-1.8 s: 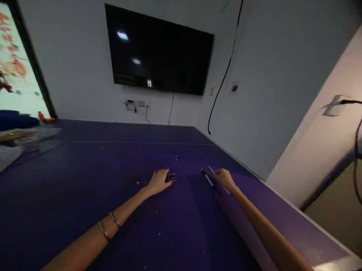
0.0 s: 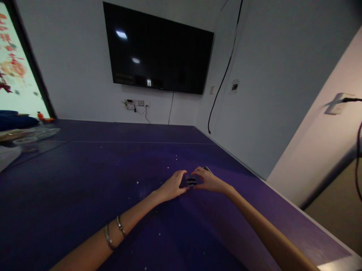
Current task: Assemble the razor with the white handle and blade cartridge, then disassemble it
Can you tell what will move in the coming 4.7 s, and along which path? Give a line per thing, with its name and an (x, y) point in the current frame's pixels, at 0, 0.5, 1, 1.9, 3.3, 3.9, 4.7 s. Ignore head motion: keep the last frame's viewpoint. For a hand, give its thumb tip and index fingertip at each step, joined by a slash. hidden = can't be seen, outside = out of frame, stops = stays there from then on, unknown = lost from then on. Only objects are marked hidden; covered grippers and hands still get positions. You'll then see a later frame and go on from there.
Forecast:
blade cartridge pack: (191, 181) (222, 177) (221, 177) hidden (219, 177) stops
left hand: (188, 187)/(188, 173) (165, 179)/(164, 175) (165, 179)/(165, 176) (159, 176)/(160, 174) (136, 179)/(136, 174) (136, 178)/(136, 173) (166, 170)/(165, 173)
right hand: (195, 188)/(190, 176) (227, 181)/(221, 173) (225, 181)/(219, 173) (202, 170)/(198, 167) (182, 181)/(181, 176) (182, 181)/(180, 175) (228, 179)/(225, 178)

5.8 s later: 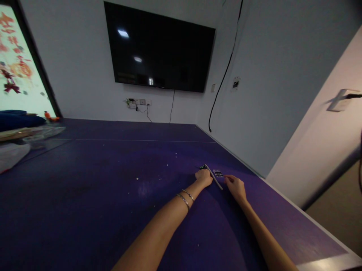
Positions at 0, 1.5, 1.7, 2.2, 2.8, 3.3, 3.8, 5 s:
razor handle with white grip: (204, 172) (150, 173) stops
long curved white handle: (214, 177) (199, 175) (181, 174) (159, 177) stops
blade cartridge pack: (218, 174) (218, 174) (218, 174) (218, 174) (218, 174) (218, 174) (218, 172) (170, 174)
left hand: (212, 177)/(208, 176) (151, 177)/(148, 180) (152, 177)/(149, 180) (153, 177)/(150, 180) (151, 171)/(148, 177) (143, 167)/(141, 175) stops
right hand: (226, 178)/(224, 177) (198, 176)/(201, 181) (180, 176)/(183, 180) (158, 178)/(162, 179) (166, 175)/(169, 177) (215, 173)/(211, 166) (222, 176)/(214, 168) (172, 178)/(169, 166)

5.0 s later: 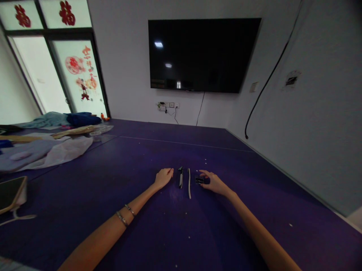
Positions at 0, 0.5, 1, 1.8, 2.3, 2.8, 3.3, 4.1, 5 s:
razor handle with white grip: (181, 178) (181, 178) (181, 178) (181, 178) (181, 178) (181, 178) (181, 177) (172, 168) (172, 172)
left hand: (173, 169)/(172, 178) (172, 168)/(172, 176) (172, 168)/(171, 177) (163, 171)/(162, 166) (162, 171)/(162, 165) (179, 171)/(175, 173) (185, 174)/(182, 176) (174, 164)/(175, 166) (176, 163)/(175, 169)
right hand: (203, 185)/(199, 172) (204, 185)/(201, 170) (204, 184)/(201, 170) (224, 183)/(221, 178) stops

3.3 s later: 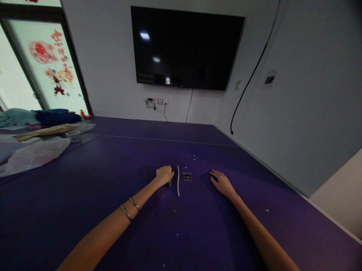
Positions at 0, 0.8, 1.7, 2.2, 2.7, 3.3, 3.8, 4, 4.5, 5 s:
razor handle with white grip: (170, 175) (160, 167) (161, 170) (161, 171) (165, 163) (165, 161) (170, 159) (173, 160) stops
long curved white handle: (178, 181) (178, 181) (178, 181) (178, 181) (178, 181) (178, 181) (178, 181) (178, 181) (181, 177) (198, 155)
left hand: (174, 172)/(171, 174) (163, 162)/(164, 165) (165, 161)/(164, 167) (165, 161)/(164, 167) (167, 155)/(170, 162) (168, 157)/(172, 159) (175, 156)/(174, 155) (178, 158)/(176, 156) (181, 160)/(179, 158) (180, 165)/(176, 162)
right hand: (212, 178)/(209, 172) (212, 178)/(209, 173) (212, 177)/(209, 173) (212, 178)/(209, 173) (212, 178)/(209, 173) (212, 177)/(209, 172) (192, 179)/(193, 182) (178, 180)/(182, 186) (180, 176)/(183, 180) (205, 158)/(199, 155)

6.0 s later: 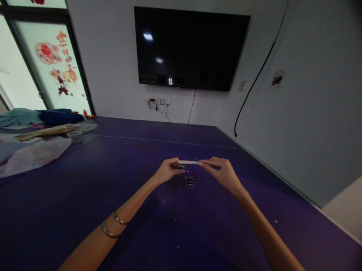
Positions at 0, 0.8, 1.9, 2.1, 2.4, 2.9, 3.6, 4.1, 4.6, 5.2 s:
long curved white handle: (194, 163) (192, 164) (192, 166) (195, 164) (195, 164) (194, 167) (197, 166) (197, 167) (198, 165) (200, 167)

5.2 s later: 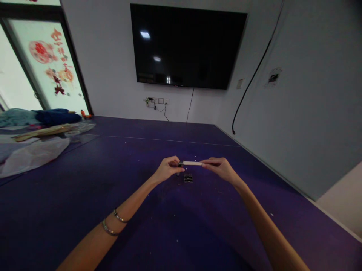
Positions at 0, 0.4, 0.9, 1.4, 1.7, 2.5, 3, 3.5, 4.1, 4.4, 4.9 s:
razor handle with white grip: (179, 166) (180, 167) (180, 167) (181, 167) (181, 168) (181, 168) (179, 169) (178, 168) (177, 162) (175, 158) (176, 159)
long curved white handle: (198, 164) (199, 163) (198, 165) (198, 163) (196, 165) (195, 162) (193, 164) (199, 155) (197, 163) (191, 170) (189, 173)
left hand: (185, 171)/(180, 168) (186, 172)/(181, 169) (187, 172)/(181, 169) (187, 172)/(182, 169) (186, 172)/(182, 169) (186, 173)/(182, 169) (186, 174)/(181, 170) (185, 167)/(183, 165) (181, 161)/(183, 164) (177, 158)/(179, 162) (177, 159)/(180, 162)
right hand: (203, 166)/(199, 163) (204, 165)/(200, 162) (203, 167)/(199, 164) (203, 166)/(199, 163) (201, 167)/(198, 165) (202, 165)/(198, 163) (201, 166)/(197, 164) (204, 160)/(201, 157) (197, 162)/(194, 161) (191, 172)/(190, 162) (189, 176)/(189, 165)

